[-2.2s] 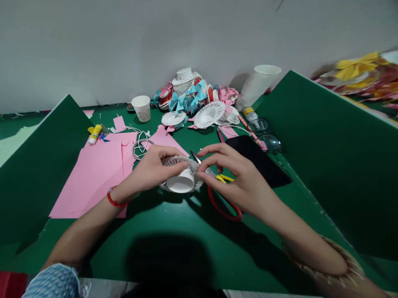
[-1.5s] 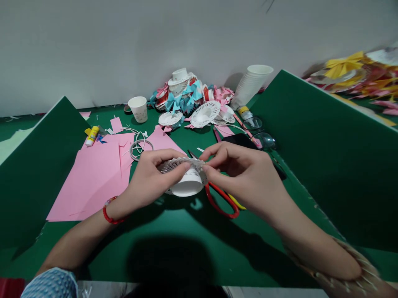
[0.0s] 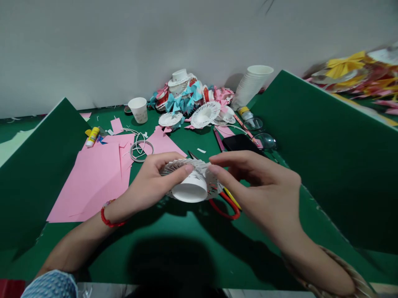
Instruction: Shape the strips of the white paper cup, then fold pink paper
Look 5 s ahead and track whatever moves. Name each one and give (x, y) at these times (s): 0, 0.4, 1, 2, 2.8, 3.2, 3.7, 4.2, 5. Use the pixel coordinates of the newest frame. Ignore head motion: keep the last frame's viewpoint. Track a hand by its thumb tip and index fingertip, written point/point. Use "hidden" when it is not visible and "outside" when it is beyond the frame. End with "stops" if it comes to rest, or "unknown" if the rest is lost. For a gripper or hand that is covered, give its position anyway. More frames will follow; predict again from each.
white paper cup with fringed brim: (190, 181) (187, 181) (178, 175) (175, 184) (173, 185) (180, 165) (173, 146) stops
small pink paper sheet: (164, 142) (164, 142) (164, 142) (164, 142) (163, 139) (159, 145) (192, 171) (185, 158) (182, 142)
left hand: (196, 167)/(194, 175) (195, 168)/(193, 169) (171, 156)/(173, 158) (180, 158)/(180, 154) (163, 135)/(173, 127) (144, 135)/(143, 129) (157, 162)/(155, 159) (183, 161)/(195, 144) (166, 148)/(175, 153)
right hand: (209, 167)/(207, 167) (199, 167)/(200, 171) (190, 174)/(194, 170) (235, 160)/(260, 143) (182, 198)/(177, 177) (184, 157)/(180, 151) (217, 154)/(221, 164) (190, 211)/(170, 208) (199, 149)/(202, 154)

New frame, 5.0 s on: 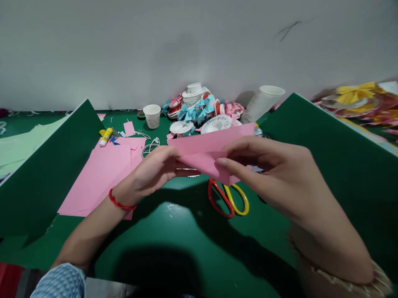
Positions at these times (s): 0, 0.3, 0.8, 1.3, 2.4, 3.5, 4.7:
small pink paper sheet: (210, 152) (201, 156) (203, 161) (201, 161) (228, 159) (222, 124) (222, 154)
left hand: (185, 155)/(195, 160) (213, 166)/(210, 153) (207, 159)/(196, 162) (198, 151)/(190, 147) (176, 148)/(187, 147) unknown
right hand: (218, 159)/(221, 164) (214, 162)/(218, 161) (222, 159)/(228, 154) (218, 161)/(218, 165) (241, 146)/(232, 156) (213, 150)/(218, 140) (227, 148)/(234, 148)

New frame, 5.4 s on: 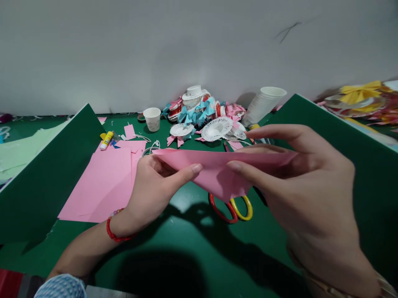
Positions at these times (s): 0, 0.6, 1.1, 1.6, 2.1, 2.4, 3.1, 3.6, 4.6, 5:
small pink paper sheet: (221, 170) (223, 172) (223, 172) (223, 172) (223, 172) (223, 172) (222, 174) (225, 178) (227, 173) (227, 175)
left hand: (206, 165)/(198, 170) (195, 158)/(189, 168) (196, 158)/(188, 167) (195, 158)/(187, 165) (197, 159)/(187, 164) (197, 161)/(187, 163) (191, 155)/(182, 153) (184, 151)/(168, 157) (195, 156)/(193, 158) (192, 154)/(189, 153)
right hand: (225, 161)/(245, 134) (230, 163)/(247, 142) (230, 161)/(244, 147) (231, 160)/(242, 151) (230, 160)/(240, 153) (230, 160)/(240, 152) (233, 162)/(241, 152) (235, 163)/(242, 151) (236, 161)/(247, 144) (232, 162)/(240, 148)

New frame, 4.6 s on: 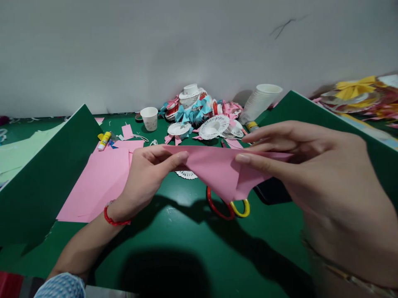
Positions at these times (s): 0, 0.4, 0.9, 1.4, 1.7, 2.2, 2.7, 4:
small pink paper sheet: (224, 170) (224, 171) (221, 170) (210, 171) (194, 180) (186, 202) (186, 206) (189, 207)
left hand: (192, 153)/(190, 156) (189, 152)/(186, 150) (187, 151)/(185, 149) (178, 141)/(183, 150) (166, 137)/(172, 138) (171, 170)/(178, 166) (168, 189)/(172, 180) (162, 220)/(177, 205)
right hand: (232, 158)/(243, 140) (229, 159)/(236, 144) (227, 158)/(231, 151) (223, 159)/(226, 161) (204, 168)/(207, 173) (192, 186)/(192, 191) (194, 192)/(193, 195) (195, 193)/(193, 195)

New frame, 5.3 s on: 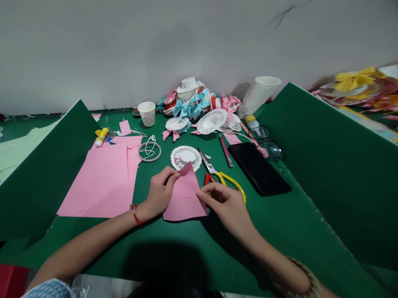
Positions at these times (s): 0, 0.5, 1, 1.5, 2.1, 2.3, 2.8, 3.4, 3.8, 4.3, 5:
small pink paper sheet: (185, 197) (181, 215) (170, 212) (177, 206) (184, 168) (189, 166) (194, 181) (192, 178) (179, 177) (185, 170) (187, 182)
left hand: (178, 173)/(177, 181) (190, 189)/(187, 197) (179, 190)/(182, 195) (177, 189)/(177, 194) (182, 169)/(181, 183) (189, 177)/(173, 186) (181, 171)/(175, 183) (173, 161)/(172, 163) (175, 163)/(171, 165) (180, 164)/(176, 173) (197, 176)/(192, 177)
right hand: (196, 192)/(199, 197) (196, 184)/(193, 189) (203, 185)/(202, 188) (196, 178)/(198, 183) (205, 184)/(203, 188) (188, 204)/(187, 199) (191, 187)/(192, 181) (206, 171)/(210, 171) (194, 191)/(184, 186) (199, 176)/(199, 177) (195, 170)/(192, 166)

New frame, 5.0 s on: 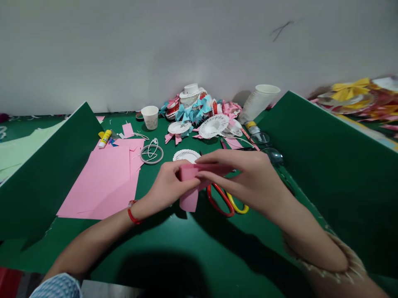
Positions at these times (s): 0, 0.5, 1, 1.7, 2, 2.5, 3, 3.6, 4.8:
small pink paper sheet: (192, 184) (195, 182) (197, 185) (195, 182) (197, 176) (200, 167) (200, 174) (203, 168) (198, 174)
left hand: (202, 178)/(197, 180) (198, 170)/(196, 170) (205, 175)/(201, 173) (198, 166)/(200, 165) (205, 170)/(199, 187) (198, 161)/(182, 181) (200, 166)/(187, 186) (195, 162)/(185, 182) (194, 166)/(197, 173)
right hand: (200, 171)/(197, 167) (208, 163)/(203, 168) (208, 162)/(208, 166) (208, 163)/(207, 167) (214, 158)/(209, 164) (217, 154)/(215, 158) (212, 154)/(212, 159) (214, 152)/(215, 153) (207, 164)/(209, 164)

